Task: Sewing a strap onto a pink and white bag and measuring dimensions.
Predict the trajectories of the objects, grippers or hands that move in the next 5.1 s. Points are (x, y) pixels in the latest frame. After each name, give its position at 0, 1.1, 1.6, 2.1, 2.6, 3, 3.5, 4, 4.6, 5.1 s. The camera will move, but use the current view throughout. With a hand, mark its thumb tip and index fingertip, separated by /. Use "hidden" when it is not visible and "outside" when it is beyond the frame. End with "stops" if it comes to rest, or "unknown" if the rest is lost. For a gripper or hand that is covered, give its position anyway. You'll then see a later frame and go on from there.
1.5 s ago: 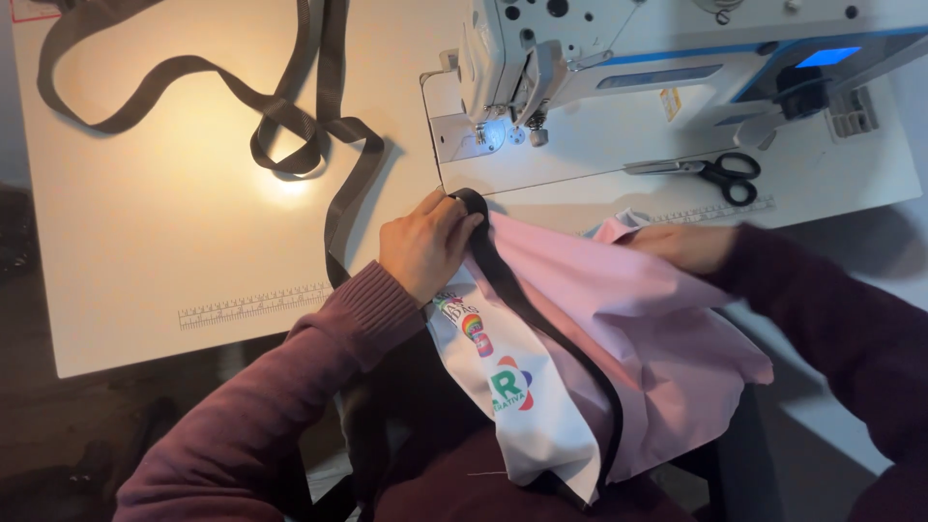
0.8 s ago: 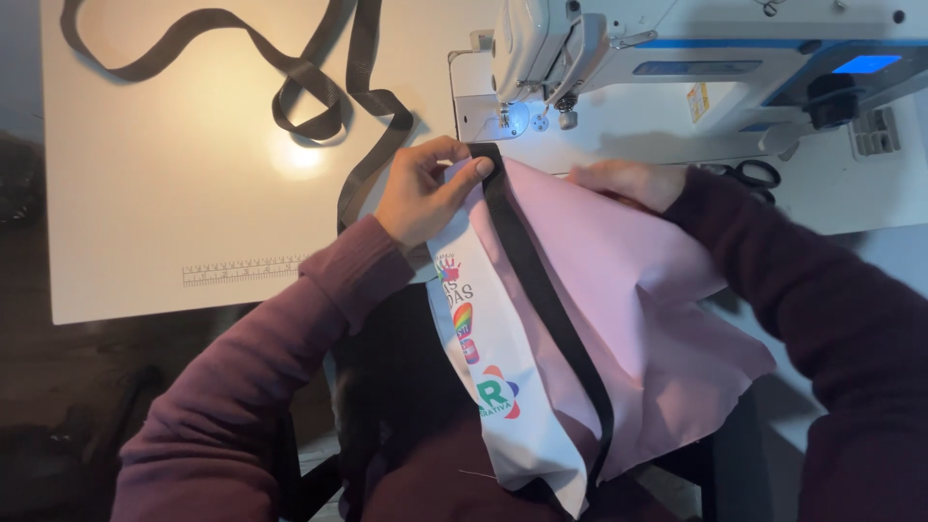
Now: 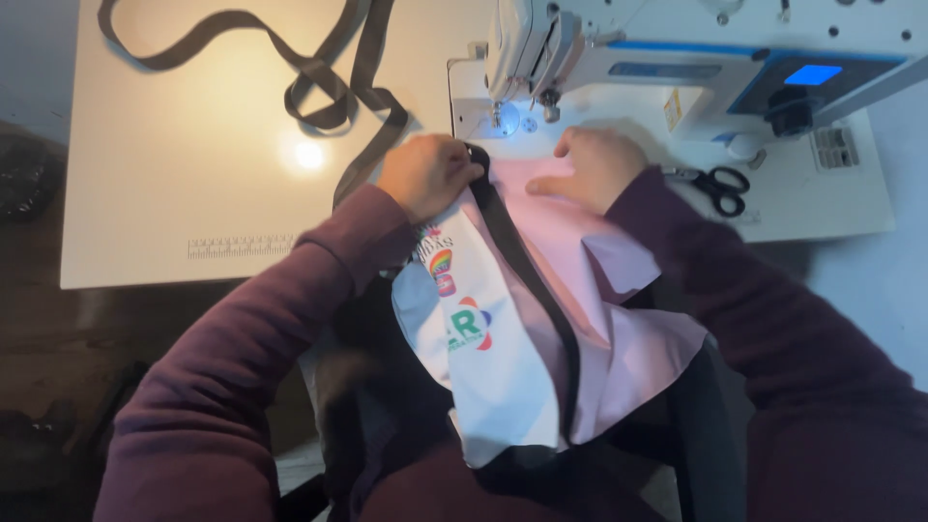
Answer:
long black strap: (490, 203) (475, 167) (472, 144) (480, 155) (478, 150) (477, 158) stops
left hand: (476, 170)/(459, 169) (474, 165)/(452, 152) (435, 67)/(429, 15) (393, 34)/(387, 32) (472, 212)/(469, 168) (477, 228)/(467, 164) (474, 222)/(466, 161) (472, 178)/(468, 156) (441, 172)/(431, 154) (442, 162)/(437, 145)
right hand: (536, 189)/(562, 155) (503, 247)/(484, 190) (503, 246)/(483, 185) (507, 248)/(486, 184) (506, 248)/(483, 185) (508, 250)/(481, 187) stops

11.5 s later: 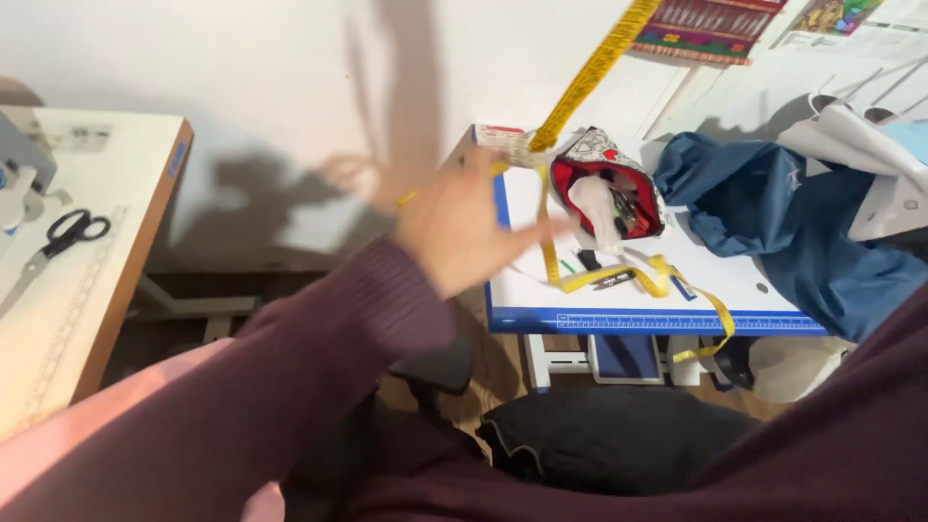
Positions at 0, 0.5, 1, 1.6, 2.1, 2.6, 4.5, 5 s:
yellow measuring tape: hidden (506, 51) (586, 164) (601, 183) (587, 200) (595, 178) (580, 132) (396, 239)
yellow measuring tape: (638, 276) (611, 271) (554, 294) (507, 283) (489, 295) (481, 309) (578, 298) (578, 298)
left hand: (564, 220)/(497, 151) (470, 98)/(487, 84) (536, 142)/(536, 122) (517, 163)/(519, 150) (493, 155)/(504, 173) (528, 206)/(520, 201) (529, 259)/(532, 179) (338, 289)/(356, 291)

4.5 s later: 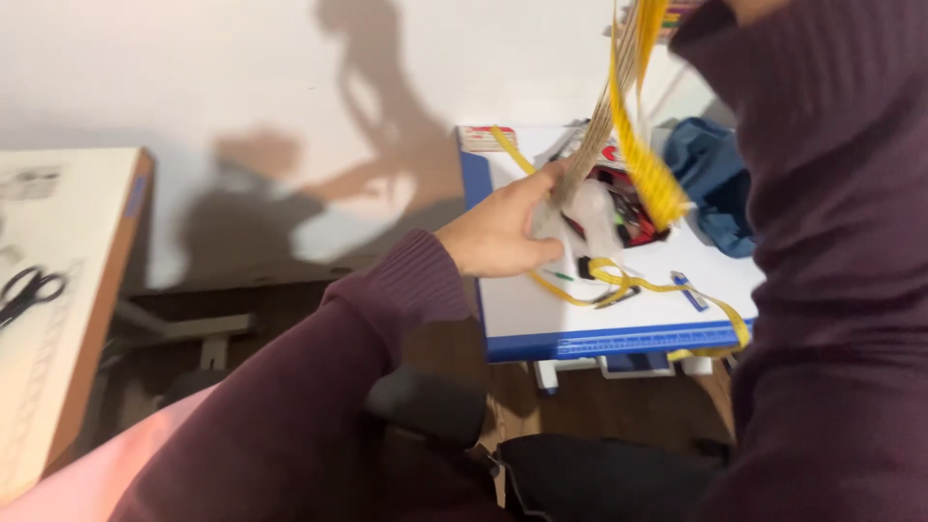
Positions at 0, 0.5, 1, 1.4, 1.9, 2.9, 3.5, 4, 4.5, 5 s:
pink and white bag: (102, 471) (102, 471) (102, 471) (102, 471) outside outside outside outside outside outside
yellow measuring tape: (616, 109) (412, 243) (264, 479) outside outside outside outside outside outside outside
left hand: (557, 246)/(564, 160) (358, 295)/(377, 291) outside outside outside outside outside outside outside outside

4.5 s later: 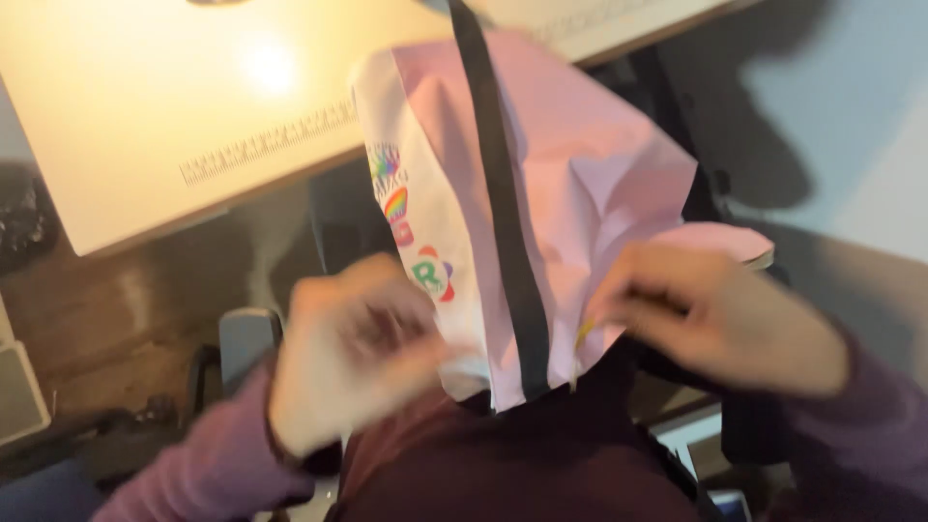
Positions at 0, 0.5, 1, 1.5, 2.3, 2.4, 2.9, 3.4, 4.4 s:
pink and white bag: (529, 218) (545, 203) (510, 188) (496, 193) (496, 187) (493, 186) (490, 192) (476, 190) (472, 197)
long black strap: (481, 87) (481, 87) (481, 87) (481, 87) (481, 87) (481, 87) (473, 28) (412, 11) (420, 22)
yellow measuring tape: (584, 336) outside (445, 4) outside outside outside outside outside outside
left hand: (448, 322)/(427, 315) (417, 23)/(420, 36) (392, 18)/(417, 19) (400, 5)/outside outside outside outside outside outside
right hand: (613, 314)/(601, 304) outside outside outside outside outside/(531, 8) (489, 18)/outside outside outside

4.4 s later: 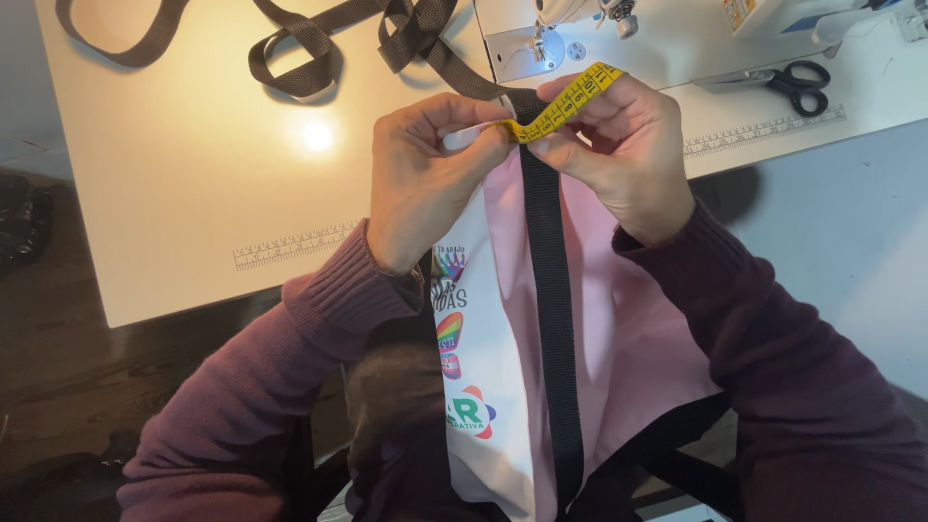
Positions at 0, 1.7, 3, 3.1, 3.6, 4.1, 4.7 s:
pink and white bag: (566, 334) (584, 361) (576, 345) (573, 344) (575, 329) (573, 326) (618, 296)
long black strap: (539, 181) (569, 261) (547, 197) (535, 198) (533, 183) (518, 183) (532, 165)
right hand: (542, 147)/(543, 94) (599, 149)/(591, 92) (552, 169)/(564, 129) (541, 172)/(552, 133) (542, 154)/(545, 118) (568, 178)/(607, 177) (637, 136)/(684, 108)

